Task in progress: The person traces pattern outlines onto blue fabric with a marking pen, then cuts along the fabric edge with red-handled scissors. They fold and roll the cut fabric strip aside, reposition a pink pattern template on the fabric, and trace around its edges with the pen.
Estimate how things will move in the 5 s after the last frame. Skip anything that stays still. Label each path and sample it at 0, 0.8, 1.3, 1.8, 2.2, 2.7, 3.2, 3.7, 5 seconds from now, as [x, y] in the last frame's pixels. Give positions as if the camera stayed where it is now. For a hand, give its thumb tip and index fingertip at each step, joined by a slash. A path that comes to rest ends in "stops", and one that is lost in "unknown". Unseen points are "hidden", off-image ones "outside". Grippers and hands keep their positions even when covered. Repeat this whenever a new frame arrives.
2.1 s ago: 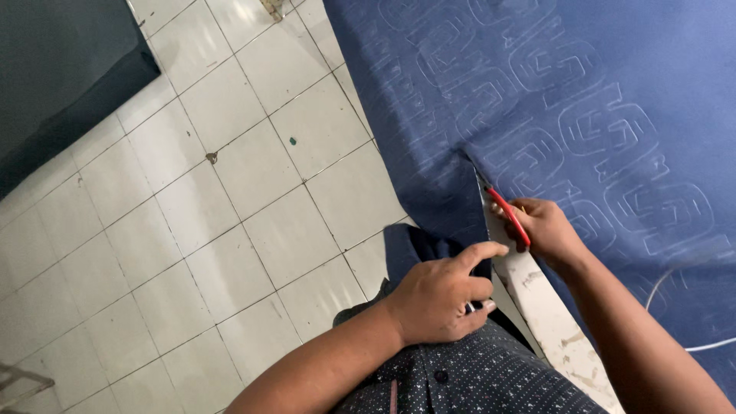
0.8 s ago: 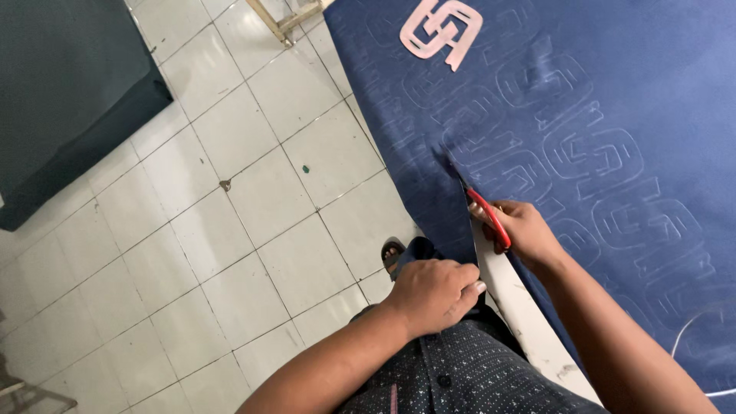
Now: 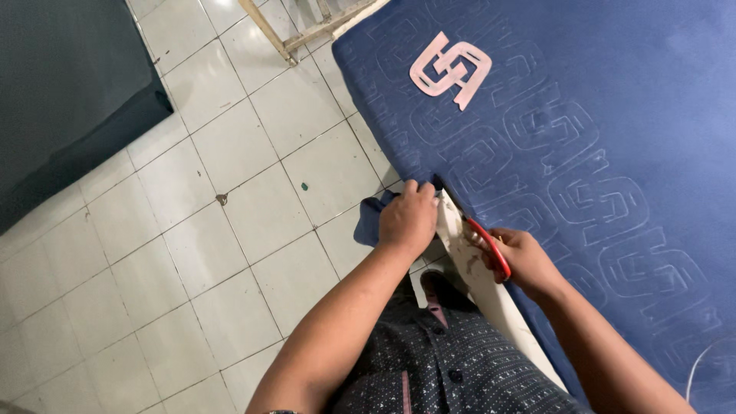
red-handled scissors: [470, 223] [441, 177] [416, 132] [400, 103] [378, 61] [469, 20] hidden hidden hidden
blue fabric piece with traced outlines: [385, 207] [392, 173] [375, 165] [356, 153] [338, 160] [339, 172] [433, 56] [686, 79] [623, 95]
left hand: [439, 205]/[429, 195] [425, 209]/[417, 213] [404, 212]/[397, 212] [379, 220]/[373, 215] [358, 224]/[350, 225] [304, 205]/[288, 195] outside outside [461, 172]/[477, 164]
right hand: [479, 232]/[473, 245] [449, 188]/[450, 204] [421, 141]/[428, 167] [405, 112]/[413, 136] [377, 62]/[389, 92] [457, 62]/[476, 64] [438, 267]/[435, 238] outside [490, 283]/[497, 284]

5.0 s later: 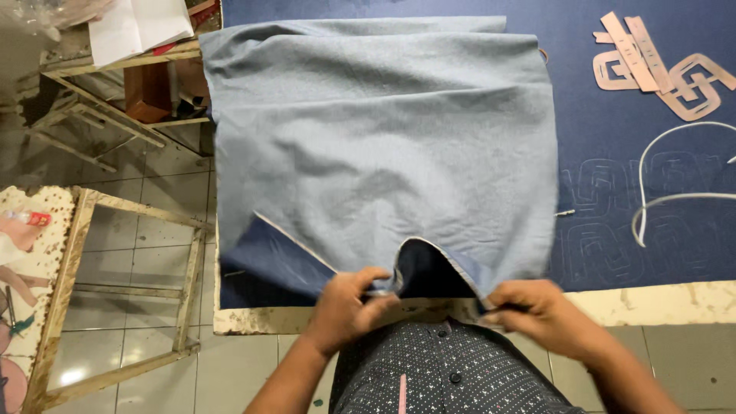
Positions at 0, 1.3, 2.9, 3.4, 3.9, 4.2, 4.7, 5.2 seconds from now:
blue fabric piece with traced outlines: [385, 167] [330, 180] [417, 133] [411, 144] [421, 165] [415, 161] [419, 178] [430, 225]
left hand: [385, 296]/[386, 280] [187, 219]/[155, 211] [332, 316]/[337, 309] [360, 334]/[376, 322] [439, 338]/[452, 337] [366, 323]/[389, 322] [339, 320]/[342, 308] [231, 347]/[237, 330]
right hand: [489, 317]/[491, 310] [480, 50]/[511, 34] outside [511, 203]/[509, 207] [486, 312]/[466, 306] [447, 300]/[441, 297] [464, 287]/[458, 288] [640, 347]/[650, 347]

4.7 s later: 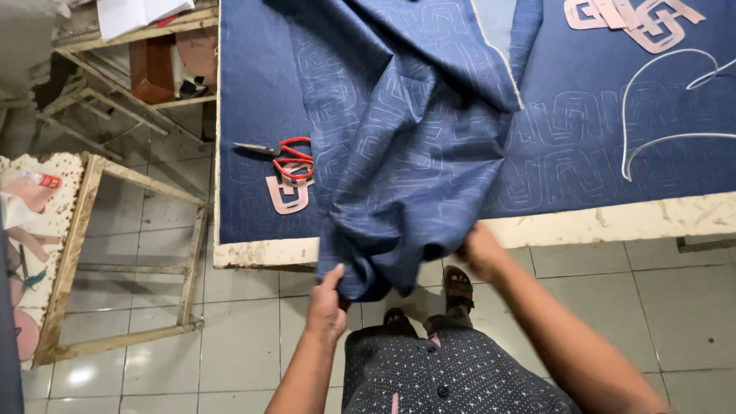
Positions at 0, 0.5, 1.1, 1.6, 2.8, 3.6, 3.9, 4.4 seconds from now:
blue fabric piece with traced outlines: [408, 127] [418, 163] [413, 148] [420, 153] [418, 124] [417, 123] [413, 108] [406, 86]
left hand: [336, 266]/[340, 259] [233, 282]/[239, 272] [362, 290]/[378, 301] [289, 299]/[272, 292] [312, 264]/[315, 254] [332, 244]/[335, 226] [344, 203]/[335, 189] [362, 206]/[362, 199]
right hand: [454, 229]/[448, 231] [621, 271]/[632, 273] [542, 307]/[546, 314] [678, 299]/[662, 303] [546, 251]/[543, 240] [537, 227]/[530, 214] [532, 180]/[536, 172] [528, 3]/[518, 23]

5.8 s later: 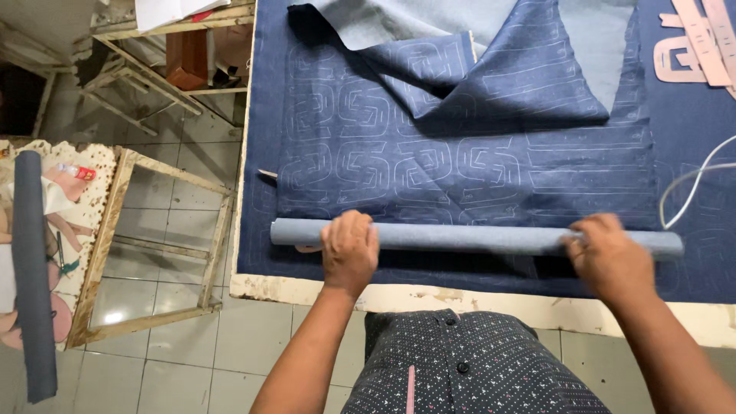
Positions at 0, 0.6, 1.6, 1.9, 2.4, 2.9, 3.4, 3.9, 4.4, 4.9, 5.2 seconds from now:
blue fabric piece with traced outlines: [460, 149] [466, 129] [460, 172] [455, 180] [458, 159] [459, 133] [465, 131] [464, 155] [459, 154] [472, 155] [473, 154]
left hand: [377, 238]/[372, 224] [388, 220]/[380, 198] [375, 232]/[375, 224] [413, 271]/[394, 242] [401, 268]/[400, 245] [391, 216]/[387, 198] [376, 230]/[388, 216] [367, 258]/[363, 239] [362, 254]/[367, 244] [376, 241]/[364, 222] [350, 243]/[355, 230]
right hand: [565, 249]/[576, 230] [540, 225]/[551, 202] [491, 211]/[494, 171] [467, 142]/[468, 118] outside [522, 235]/[513, 200] [557, 237]/[554, 219] [549, 256]/[552, 223] [550, 268]/[542, 254] [546, 263]/[554, 237] [552, 270]/[545, 252]

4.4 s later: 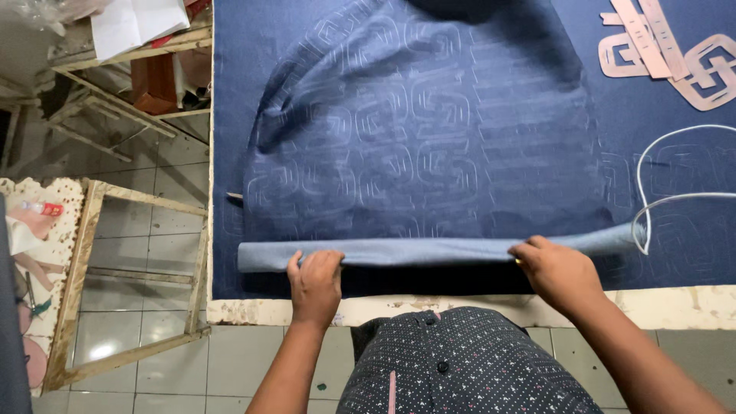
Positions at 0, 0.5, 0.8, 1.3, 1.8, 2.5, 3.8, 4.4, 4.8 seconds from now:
blue fabric piece with traced outlines: [425, 161] [437, 161] [438, 160] [460, 171] [471, 165] [450, 171] [446, 178] [451, 179] [457, 176]
left hand: [338, 269]/[342, 257] [351, 254]/[337, 236] [325, 258]/[329, 244] [344, 253]/[339, 232] [333, 78]/[314, 66] [262, 56]/[229, 37] [338, 278]/[339, 252] [338, 279]/[346, 268] [341, 260]/[333, 238]
right hand: [523, 266]/[515, 253] [519, 262]/[524, 235] [525, 268]/[517, 250] [545, 271]/[550, 251] [508, 277]/[517, 259] [507, 282]/[520, 263] [532, 290]/[529, 263] [542, 295]/[539, 280] [547, 277]/[557, 259]

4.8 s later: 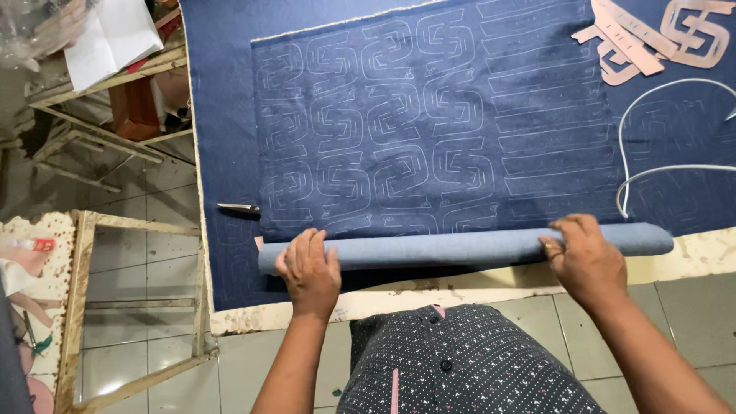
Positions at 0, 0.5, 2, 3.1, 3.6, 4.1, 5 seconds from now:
blue fabric piece with traced outlines: [443, 161] [437, 147] [434, 184] [433, 195] [434, 183] [441, 199] [451, 207]
left hand: [340, 257]/[329, 236] [336, 238]/[321, 216] [326, 278]/[327, 260] [324, 265]/[311, 250] [326, 222]/[319, 203] [347, 247]/[354, 231] [390, 248]/[395, 250]
right hand: [542, 249]/[549, 230] [541, 220]/[546, 202] [544, 244]/[537, 225] [528, 237]/[532, 220] [512, 186]/[514, 164] [516, 236]/[508, 221] [507, 205]/[505, 184]

